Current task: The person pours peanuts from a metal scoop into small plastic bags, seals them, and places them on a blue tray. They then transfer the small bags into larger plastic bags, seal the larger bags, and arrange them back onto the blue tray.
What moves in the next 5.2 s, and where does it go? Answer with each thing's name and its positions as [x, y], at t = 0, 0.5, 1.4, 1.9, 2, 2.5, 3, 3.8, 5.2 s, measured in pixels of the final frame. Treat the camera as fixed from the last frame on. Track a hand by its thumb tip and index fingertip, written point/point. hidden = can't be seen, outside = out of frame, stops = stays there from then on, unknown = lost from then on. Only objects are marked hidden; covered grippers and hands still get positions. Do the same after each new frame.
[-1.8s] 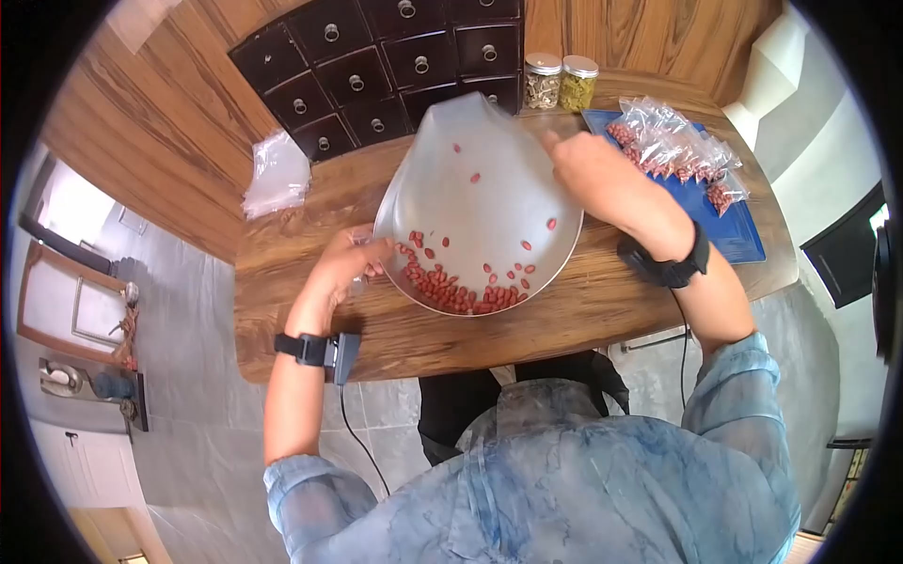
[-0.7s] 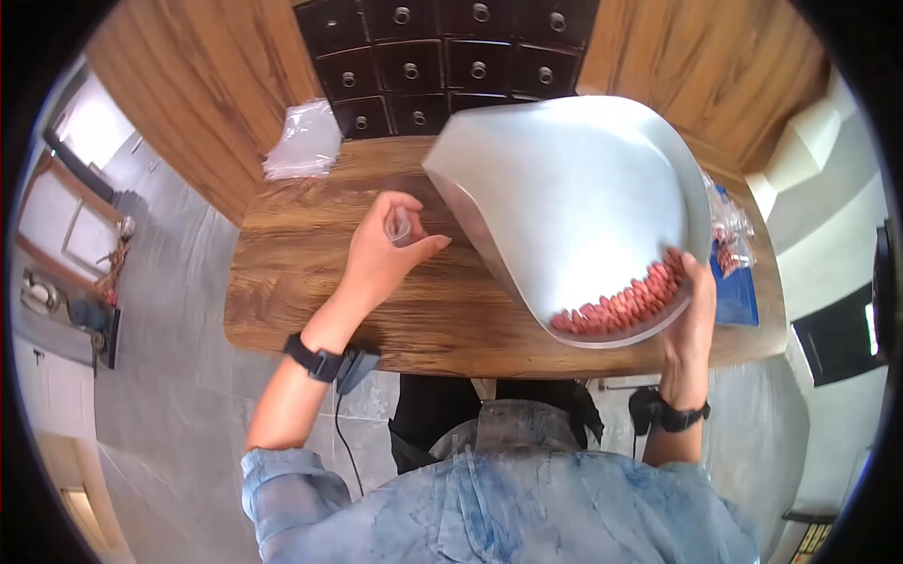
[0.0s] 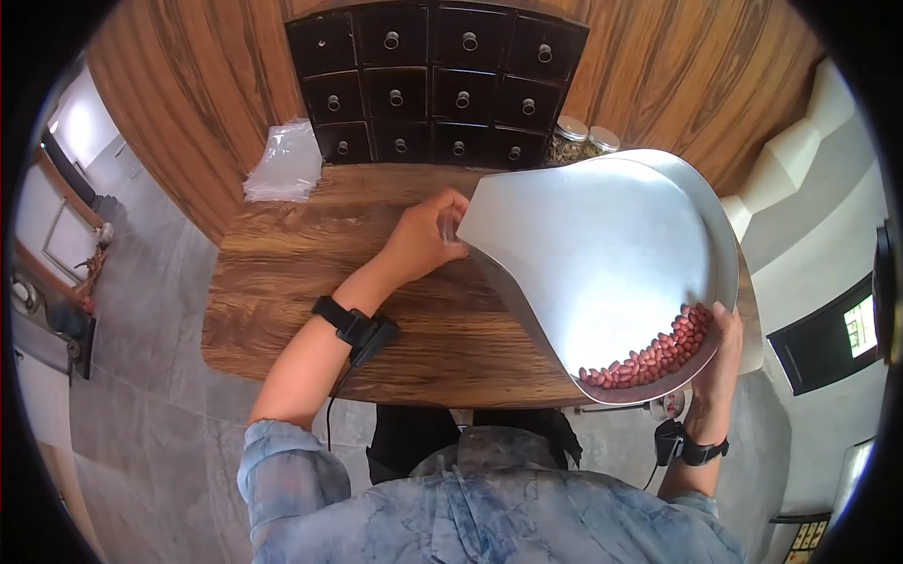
metal scoop: [614, 268] [590, 239] [575, 188] [560, 173] [564, 170] [554, 150] [542, 132] [536, 137] [446, 243]
small clear plastic bag: [450, 226] [448, 241] [447, 235] [447, 235] [448, 235] [457, 241] [456, 240] [436, 226] [396, 228]
red peanuts: [656, 357] [611, 328] [621, 280] [601, 265] [607, 263] [578, 245] [467, 242] hidden [402, 252]
left hand: [467, 248]/[469, 214] [466, 268]/[468, 226] [471, 262]/[452, 209] [473, 257]/[449, 208] [473, 256]/[447, 207] [482, 258]/[451, 210] [483, 252]/[451, 215] [463, 240]/[434, 201] [419, 229]/[431, 160]
right hand: [716, 307]/[702, 283] [709, 234]/[694, 215] [690, 142]/[673, 137] [679, 117]/[661, 113] [680, 110]/[663, 109] [659, 70]/[647, 77] [640, 37]/[630, 38] [703, 98]/[688, 55] [469, 307]/[465, 253]

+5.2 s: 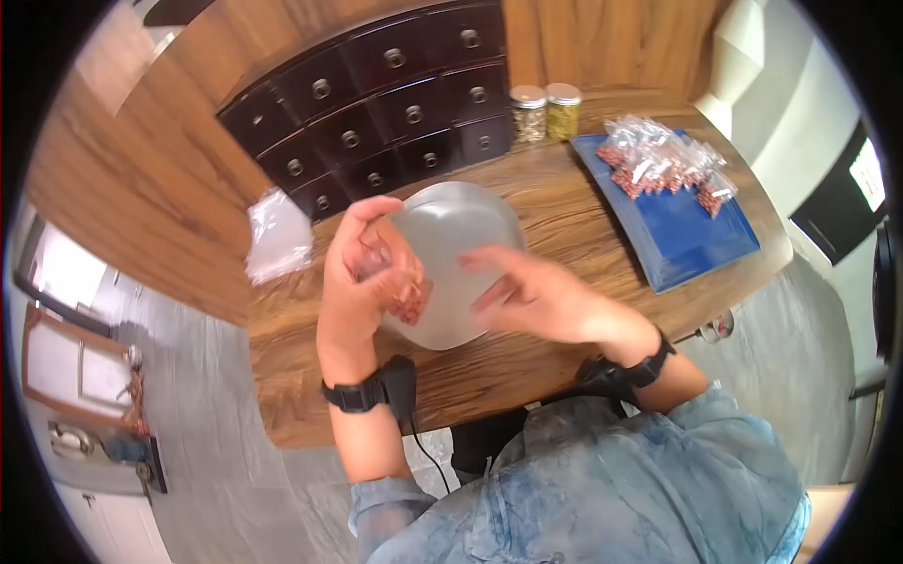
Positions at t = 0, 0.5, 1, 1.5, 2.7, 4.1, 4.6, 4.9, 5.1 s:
small clear plastic bag: [392, 279] [547, 259] [605, 270] [609, 299] [610, 289] [623, 268] [612, 262] [622, 248] [628, 240]
red peanuts: [406, 299] [530, 285] [605, 277] [607, 302] [609, 296] [606, 270] [597, 267] [619, 261] [627, 252]
left hand: [412, 274]/[399, 201] [581, 285]/[575, 243] [624, 301]/[627, 267] [617, 328]/[633, 282] [615, 310]/[619, 291] [627, 279]/[620, 273] [616, 272]/[611, 265] [628, 275]/[628, 244] [634, 269]/[636, 230]
right hand: [489, 318]/[468, 269] [550, 294]/[541, 258] [655, 277]/[657, 245] [640, 289]/[638, 279] [635, 290]/[637, 286] [638, 251]/[615, 244] [639, 253]/[620, 246] [667, 240]/[672, 271] [679, 233]/[671, 256]

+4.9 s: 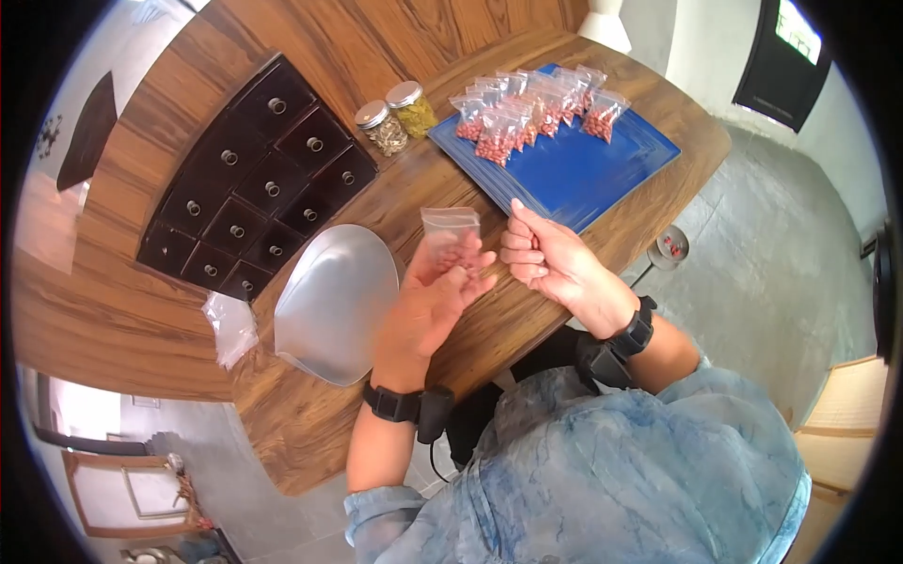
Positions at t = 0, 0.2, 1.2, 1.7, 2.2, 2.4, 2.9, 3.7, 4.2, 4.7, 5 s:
small clear plastic bag: [450, 243] [460, 229] [520, 168] [515, 107] hidden hidden hidden hidden hidden hidden hidden
red peanuts: [451, 257] [463, 241] [519, 180] hidden hidden hidden hidden hidden hidden hidden hidden
small bag of peanuts: hidden hidden hidden hidden [466, 104] [438, 126] [462, 249] [470, 246] [468, 245] [457, 244] [436, 155]
left hand: [461, 268]/[462, 233] [474, 257]/[469, 213] [484, 244]/[482, 219] [486, 246]/[486, 228] [485, 247]/[486, 232] [483, 238]/[460, 219] [480, 247]/[461, 236] [492, 246]/[470, 237] [489, 243]/[469, 240] [484, 244]/[453, 232] [477, 241]/[436, 225]
right hand: [516, 203]/[536, 234] [524, 192]/[522, 221] [540, 145]/[540, 141] [527, 84]/[528, 81] [463, 102]/[469, 95] [440, 115]/[442, 110] [460, 247]/[447, 244] [407, 178]/[399, 193] [414, 192]/[413, 207] [457, 220]/[462, 213] [435, 123]/[442, 116]

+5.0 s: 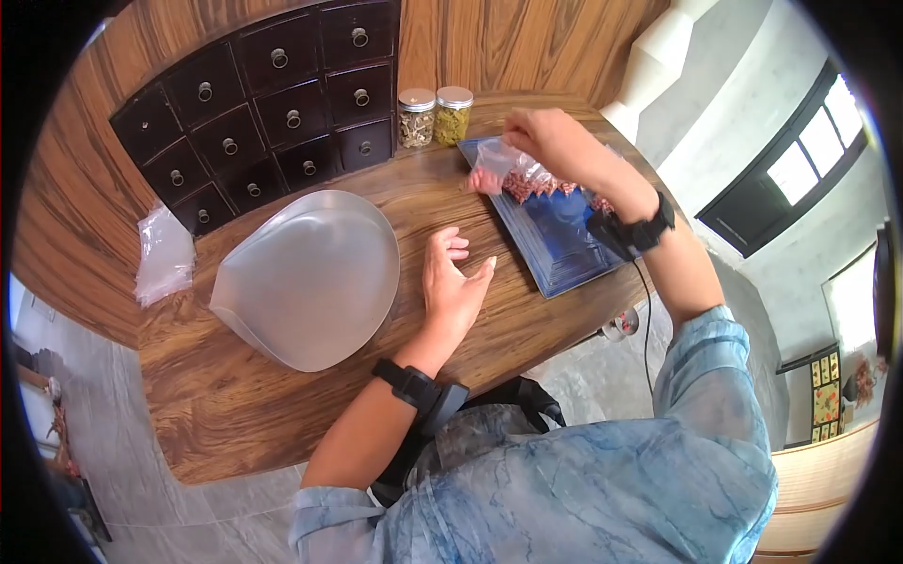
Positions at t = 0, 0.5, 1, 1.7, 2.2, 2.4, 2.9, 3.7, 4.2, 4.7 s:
small bag of peanuts: [492, 166] [523, 133] hidden hidden hidden hidden hidden hidden hidden hidden
small bag of peanuts: hidden hidden [476, 153] [476, 135] [508, 144] hidden hidden hidden hidden hidden
left hand: [489, 262]/[457, 232] [476, 264]/[465, 239] [477, 266]/[468, 240] [476, 265]/[469, 241] [472, 262]/[471, 249] [462, 254]/[463, 249] [467, 261]/[470, 257] [453, 253]/[455, 245] [459, 254]/[463, 247] [461, 253]/[465, 247]
right hand: [510, 139]/[515, 136] [526, 121]/[533, 126] [504, 156]/[505, 140] [484, 134]/[488, 134] [515, 132]/[519, 125] [441, 214]/[442, 205] [392, 239]/[392, 234] [453, 166]/[462, 186] [571, 112]/[568, 112] [577, 136]/[577, 133]

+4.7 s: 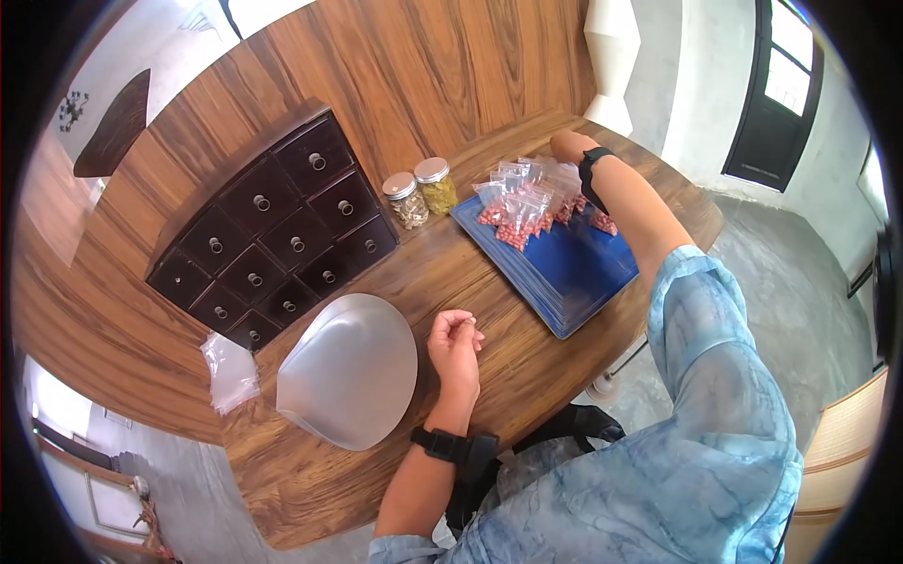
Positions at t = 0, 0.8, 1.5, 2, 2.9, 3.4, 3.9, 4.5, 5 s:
small bag of peanuts: hidden [493, 203] [560, 131] [546, 154] [559, 155] [581, 136] [562, 133] [574, 147] [567, 151]
right hand: [559, 156]/[559, 153] [505, 170]/[509, 168] [559, 120]/[558, 116] [542, 139]/[545, 140] [576, 154]/[577, 152] [577, 124]/[579, 121] [559, 113]/[562, 109] [571, 131]/[574, 129] [554, 177]/[551, 172]

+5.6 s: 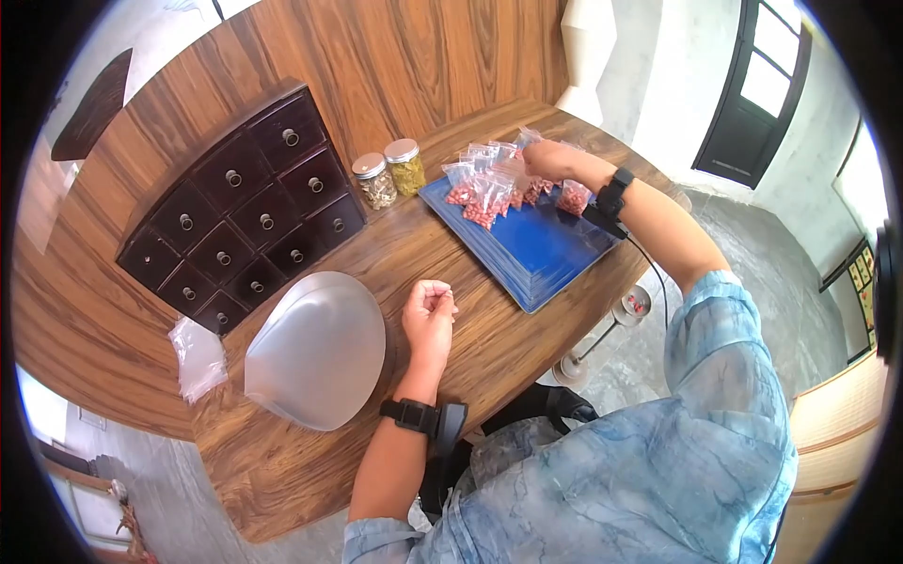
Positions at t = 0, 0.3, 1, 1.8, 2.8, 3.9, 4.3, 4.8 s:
small bag of peanuts: [516, 169] [505, 168] [462, 303] [457, 309] [456, 311] [466, 309] [465, 308] [471, 313]
left hand: [450, 292]/[447, 288] [455, 293]/[450, 287] [454, 286]/[474, 280] [462, 293]/[450, 301] [490, 317]/[478, 301] [497, 319]/[480, 312] [493, 324]/[480, 311] [499, 327]/[491, 306]
right hand: [529, 172]/[534, 167] [533, 155]/[535, 151] [468, 274]/[471, 270] [475, 291]/[469, 277] [475, 312]/[469, 313] [426, 242]/[415, 255] [445, 291]/[444, 293] [499, 314]/[483, 317]

